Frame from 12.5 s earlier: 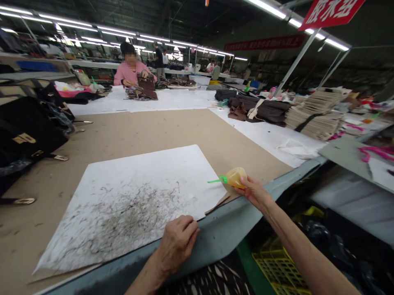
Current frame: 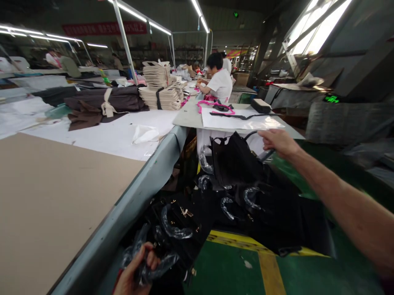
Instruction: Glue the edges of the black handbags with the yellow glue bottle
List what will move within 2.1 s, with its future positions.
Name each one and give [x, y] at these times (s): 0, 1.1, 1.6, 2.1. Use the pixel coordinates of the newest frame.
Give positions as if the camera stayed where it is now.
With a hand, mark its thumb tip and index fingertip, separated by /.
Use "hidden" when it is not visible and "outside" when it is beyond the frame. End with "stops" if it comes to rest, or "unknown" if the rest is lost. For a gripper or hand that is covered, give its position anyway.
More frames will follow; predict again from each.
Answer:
black handbag: [237, 162] hidden hidden [167, 240]
black handbag: [274, 205] [274, 205] [268, 204] [234, 180]
right hand: [256, 132]/[266, 139] [208, 191]/[207, 197] [242, 200]/[244, 201] [277, 148]/[267, 150]

